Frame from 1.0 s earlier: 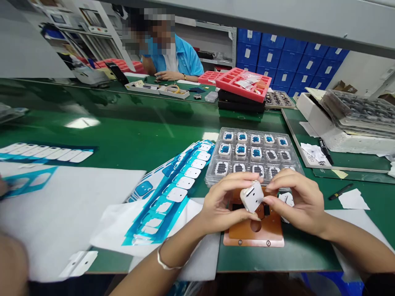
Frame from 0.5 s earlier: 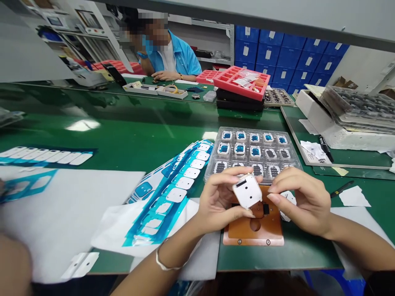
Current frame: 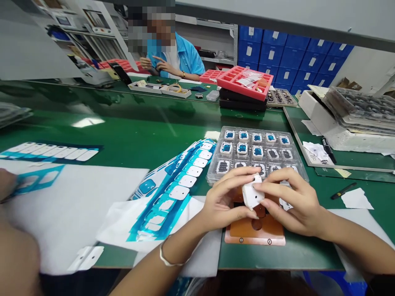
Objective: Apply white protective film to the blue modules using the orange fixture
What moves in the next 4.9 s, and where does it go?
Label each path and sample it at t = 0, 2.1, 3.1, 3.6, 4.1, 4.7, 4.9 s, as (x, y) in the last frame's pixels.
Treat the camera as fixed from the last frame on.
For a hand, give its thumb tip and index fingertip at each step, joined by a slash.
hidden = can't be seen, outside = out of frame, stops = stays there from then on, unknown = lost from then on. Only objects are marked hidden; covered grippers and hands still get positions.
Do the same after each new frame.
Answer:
white module with blue center: (252, 194) (243, 178) (190, 133) stops
blue backing strip of white films: (177, 193) (177, 193) (177, 193) (183, 186) (181, 200) (270, 263) (272, 250)
white film piece with black underside: hidden hidden hidden hidden (191, 183) (249, 208) (251, 211)
left hand: (258, 222)/(254, 179) (241, 201)/(240, 161) (190, 147)/(185, 143) (179, 198)/(169, 179) (195, 193)/(184, 177) (265, 225)/(242, 223) (268, 224)/(252, 229)
right hand: (267, 197)/(255, 190) (290, 198)/(281, 203) (291, 197)/(280, 202) (294, 199)/(282, 201) unknown

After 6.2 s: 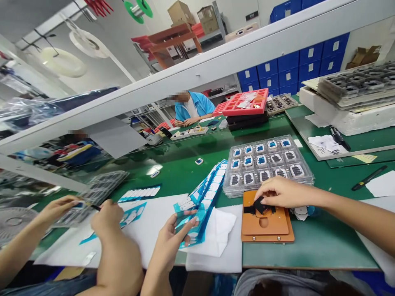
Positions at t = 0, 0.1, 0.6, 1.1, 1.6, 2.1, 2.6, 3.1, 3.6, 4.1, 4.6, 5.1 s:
white module with blue center: (248, 161) (248, 161) (248, 161) (248, 161) (248, 161) (248, 161) (248, 161) (247, 165) (255, 182) (252, 191) (263, 207) (263, 208)
blue backing strip of white films: (190, 224) (191, 221) (205, 206) (206, 209) (217, 211) (215, 192) stops
left hand: (198, 216)/(192, 212) (200, 218)/(192, 212) (208, 222)/(208, 205) (204, 236)/(208, 214) (210, 229)/(208, 216) (268, 238)/(265, 218) (251, 173)/(251, 168) (253, 163)/(252, 165) (250, 180)/(253, 184) (237, 177)/(246, 187) (229, 175)/(239, 189) (232, 177)/(241, 193)
right hand: (265, 201)/(255, 204) (265, 201)/(254, 203) (268, 199)/(259, 203) (265, 203)/(259, 209) (269, 208)/(262, 212) (272, 178)/(262, 174) (270, 175)/(263, 166) (269, 167)/(262, 165) (258, 186)/(253, 185) (256, 196)/(252, 192) (265, 216)/(264, 206) (265, 218)/(264, 208)

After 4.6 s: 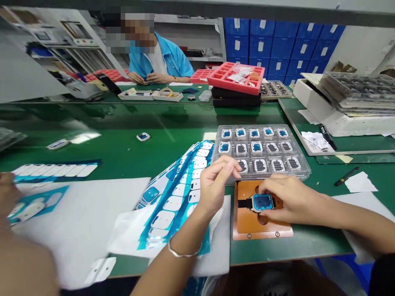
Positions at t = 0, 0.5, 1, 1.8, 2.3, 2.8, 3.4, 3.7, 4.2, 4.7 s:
white module with blue center: (263, 202) (262, 203) (261, 203) (257, 207) (258, 202) (259, 196) (260, 190) (258, 189) (261, 189) (264, 190)
left hand: (233, 162)/(239, 181) (237, 165)/(242, 186) (238, 166)/(242, 187) (225, 162)/(230, 184) (221, 159)/(226, 181) (238, 183)/(249, 179) (271, 214)/(261, 168) (266, 216)/(255, 166) (268, 215)/(260, 169) (273, 207)/(270, 170)
right hand: (263, 212)/(263, 201) (261, 214)/(262, 203) (262, 213)/(259, 204) (237, 238)/(226, 181) (238, 233)/(224, 191) (260, 208)/(260, 199) (269, 183)/(259, 181) (281, 170)/(273, 171) (279, 186)/(268, 186) (272, 188)/(266, 187)

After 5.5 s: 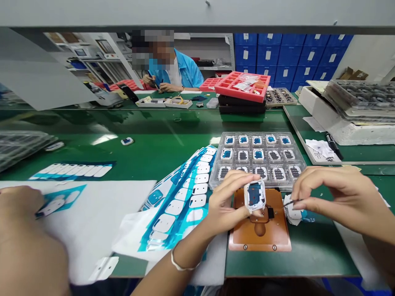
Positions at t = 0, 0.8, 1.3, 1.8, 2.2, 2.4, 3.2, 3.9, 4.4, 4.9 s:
white module with blue center: (255, 195) (258, 210) (261, 215) (261, 213) (262, 214) (263, 218) (261, 222) (254, 232) (255, 227) (261, 222)
thin black adhesive strand: hidden hidden hidden hidden (278, 209) (287, 209) (332, 199) (356, 166) hidden hidden
left hand: (265, 219)/(259, 177) (252, 238)/(264, 194) (258, 245)/(270, 202) (267, 247)/(269, 203) (260, 250)/(270, 202) (265, 260)/(271, 205) (263, 268)/(267, 208) (257, 273)/(270, 222) (264, 259)/(271, 222) (266, 250)/(274, 214)
right hand: (292, 204)/(300, 205) (280, 220)/(278, 223) (266, 230)/(271, 237) (268, 222)/(276, 232) (279, 212)/(287, 220) (296, 217)/(305, 218) outside/(394, 199) (390, 148)/(394, 143) unknown

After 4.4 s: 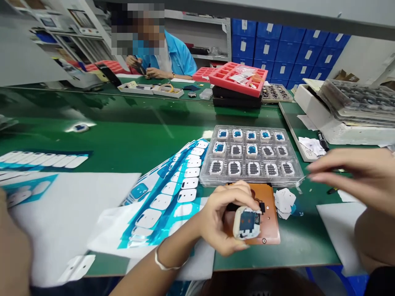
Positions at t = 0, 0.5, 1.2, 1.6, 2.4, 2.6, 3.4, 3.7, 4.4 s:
white module with blue center: (247, 223) (247, 220) (258, 211) (260, 212) (259, 208) (259, 208) (259, 202) (259, 201) (256, 196)
left hand: (255, 255)/(263, 218) (257, 246)/(266, 210) (264, 239)/(266, 204) (264, 243)/(266, 206) (261, 239)/(263, 201) (261, 239)/(263, 203) (261, 229)/(257, 200) (261, 232)/(256, 201) (257, 222)/(251, 193)

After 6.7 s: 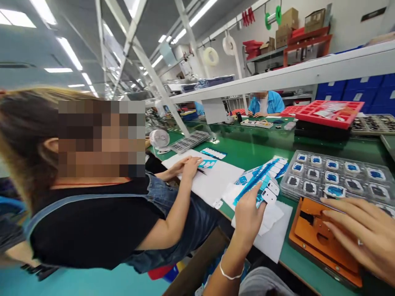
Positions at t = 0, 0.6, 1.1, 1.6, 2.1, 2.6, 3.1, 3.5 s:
blue backing strip of white films: (262, 187) (324, 194) (312, 202) (279, 197) (263, 195) (267, 197) stops
white film piece with black underside: (269, 197) (311, 220) (315, 213) (322, 218) (320, 224) (322, 225) stops
left hand: (260, 202)/(261, 182) (300, 227)/(314, 206) (292, 222)/(306, 204) (270, 199)/(267, 183) (262, 190)/(258, 181) (317, 259)/(321, 228) (315, 215)/(322, 198) (328, 204)/(334, 178)
right hand: (330, 225)/(318, 217) (326, 239)/(315, 229) (337, 227)/(325, 225) (333, 218)/(325, 216) (328, 214)/(328, 219) (342, 194)/(339, 186) (336, 193)/(333, 192) (336, 194)/(332, 197)

